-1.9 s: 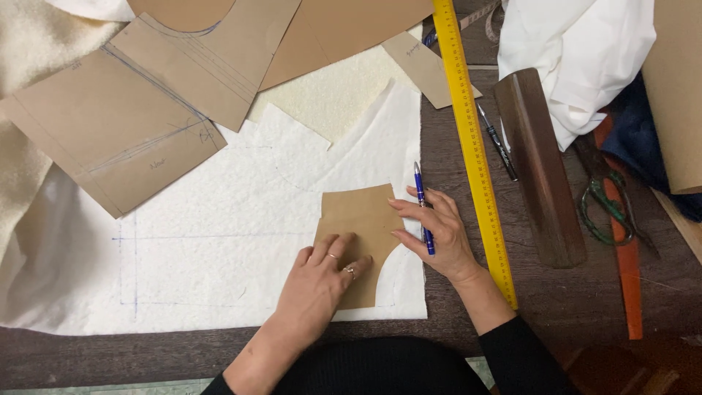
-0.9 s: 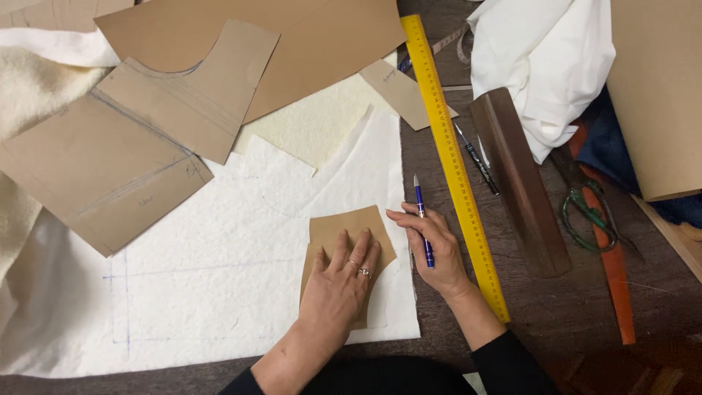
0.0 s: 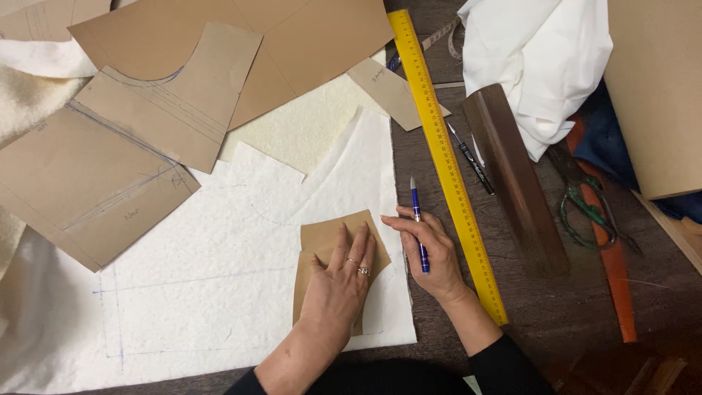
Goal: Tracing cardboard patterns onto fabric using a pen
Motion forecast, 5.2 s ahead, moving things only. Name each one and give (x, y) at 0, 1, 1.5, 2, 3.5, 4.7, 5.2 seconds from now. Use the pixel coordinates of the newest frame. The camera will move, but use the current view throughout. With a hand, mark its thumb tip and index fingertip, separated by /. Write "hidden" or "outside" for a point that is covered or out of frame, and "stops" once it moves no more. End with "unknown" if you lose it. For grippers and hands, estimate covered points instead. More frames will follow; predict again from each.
blue pen: (419, 225) (441, 208) (437, 198) (424, 279) (377, 292) (410, 207) (415, 212)
black pen: (472, 159) (472, 159) (472, 159) (472, 159) (472, 159) (472, 159) (455, 151)
left hand: (350, 284)/(370, 238) (358, 281)/(371, 242) (351, 282)/(373, 243) (346, 322)/(367, 248) (319, 330)/(344, 312) (323, 310)/(346, 279) (323, 311)/(351, 281)
right hand: (404, 232)/(389, 222) (422, 210)/(421, 199) (445, 219)/(420, 184) (416, 275)/(399, 260) (373, 282)/(360, 275) (413, 205)/(396, 194) (467, 172)/(470, 159)

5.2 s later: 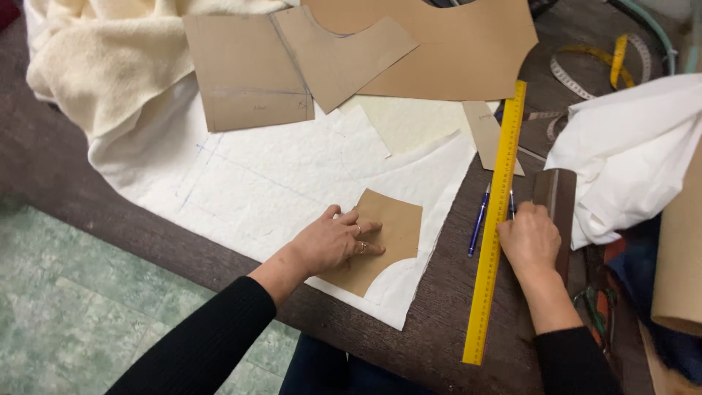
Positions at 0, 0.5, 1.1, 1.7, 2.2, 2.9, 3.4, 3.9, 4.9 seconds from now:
black pen: (512, 204) (433, 212) (365, 229) (362, 239) (367, 233) (369, 230) (363, 239) (361, 240) (342, 256)
left hand: (345, 261)/(379, 251) (366, 273)/(386, 246) (377, 281)/(379, 252) (367, 278)/(369, 252) (357, 278)/(365, 248) (344, 272)/(353, 253) (370, 287)/(359, 266) (375, 279)/(358, 253) (381, 296)/(373, 279)
right hand: (513, 225)/(520, 217) (437, 208)/(427, 189) (357, 233)/(343, 229) (346, 240)/(340, 238) (351, 233)/(345, 233) (353, 231)/(348, 229) (348, 241)/(342, 238) (349, 244)/(343, 239) (337, 262)/(330, 258)

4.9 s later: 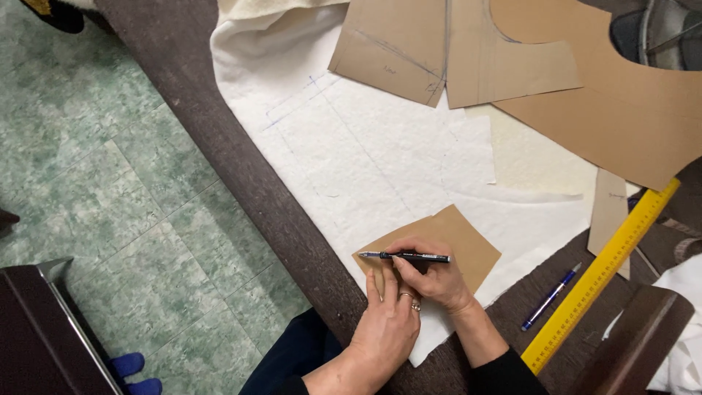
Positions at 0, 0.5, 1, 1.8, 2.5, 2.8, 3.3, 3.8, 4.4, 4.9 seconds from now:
left hand: (413, 317)/(410, 295) (374, 309)/(378, 268) (362, 303)/(369, 267) stops

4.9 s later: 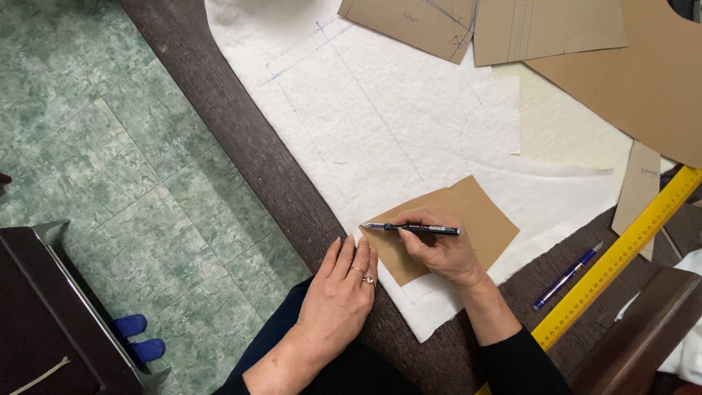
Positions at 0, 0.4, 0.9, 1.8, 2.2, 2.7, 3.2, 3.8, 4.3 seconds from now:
black pen: (412, 228) (412, 228) (414, 228) (432, 210) (439, 204) (565, 257) (572, 264) stops
left hand: (367, 281)/(375, 249) (367, 281)/(375, 249) (368, 279)/(376, 249) (408, 266)/(415, 229) (412, 261)/(420, 233) (421, 253)/(464, 233) (455, 248)/(484, 225) (466, 250)/(500, 236) (474, 242)/(509, 230)
right hand: (402, 232)/(396, 225) (403, 232)/(395, 225) (405, 233)/(397, 225) (424, 210)/(417, 204) (433, 204)/(427, 197) (548, 249)/(552, 229) (550, 254)/(562, 239) (545, 249)/(555, 242) (553, 247)/(554, 247)

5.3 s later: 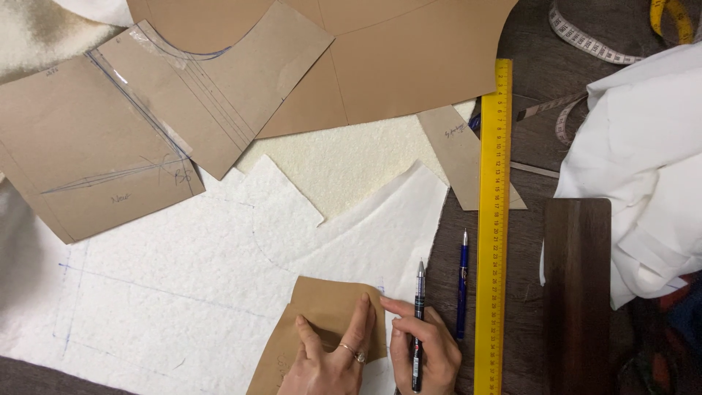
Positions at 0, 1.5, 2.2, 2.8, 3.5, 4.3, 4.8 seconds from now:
black pen: (419, 326) (428, 344) (429, 344) (427, 343) (432, 344) (394, 341) (391, 344)
left hand: (339, 349)/(368, 305) (346, 345)/(364, 302) (346, 345)/(369, 301) (345, 346)/(369, 302) (351, 346)/(367, 305) (339, 351)/(348, 323) (325, 351)/(337, 310)
right hand: (398, 323)/(394, 324) (413, 325)/(407, 316) (413, 324)/(407, 316) (412, 324)/(405, 315) (416, 327)/(412, 317) (388, 324)/(365, 310) (380, 332)/(363, 314)

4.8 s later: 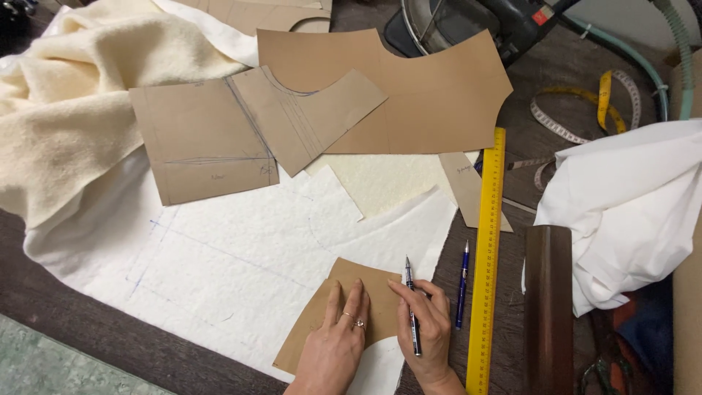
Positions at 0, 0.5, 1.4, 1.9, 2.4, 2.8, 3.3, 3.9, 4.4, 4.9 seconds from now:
black pen: (412, 307) (411, 308) (522, 121) (607, 74) (649, 227) (432, 362) (401, 367) (396, 386) stops
large brown cardboard bodice pattern: (395, 97) (395, 97) (397, 98) (450, 59) (437, 52) (306, 251) (303, 248) (303, 248) (303, 245) (258, 260)
left hand: (349, 326)/(363, 291) (350, 327)/(370, 292) (355, 330)/(370, 295) (352, 332)/(370, 295) (353, 330)/(372, 294) (351, 339)/(358, 340) (340, 347)/(345, 349) (340, 345)/(342, 350) (304, 323)/(300, 330) (260, 336)/(251, 338)
right hand: (403, 299)/(393, 282) (402, 301)/(392, 285) (489, 110)/(502, 109) (574, 54)/(577, 80) (669, 153)/(655, 166) (404, 329)/(411, 350) (384, 389)/(388, 343) (406, 372)/(384, 347) (399, 373)/(387, 356) (414, 377)/(369, 344)

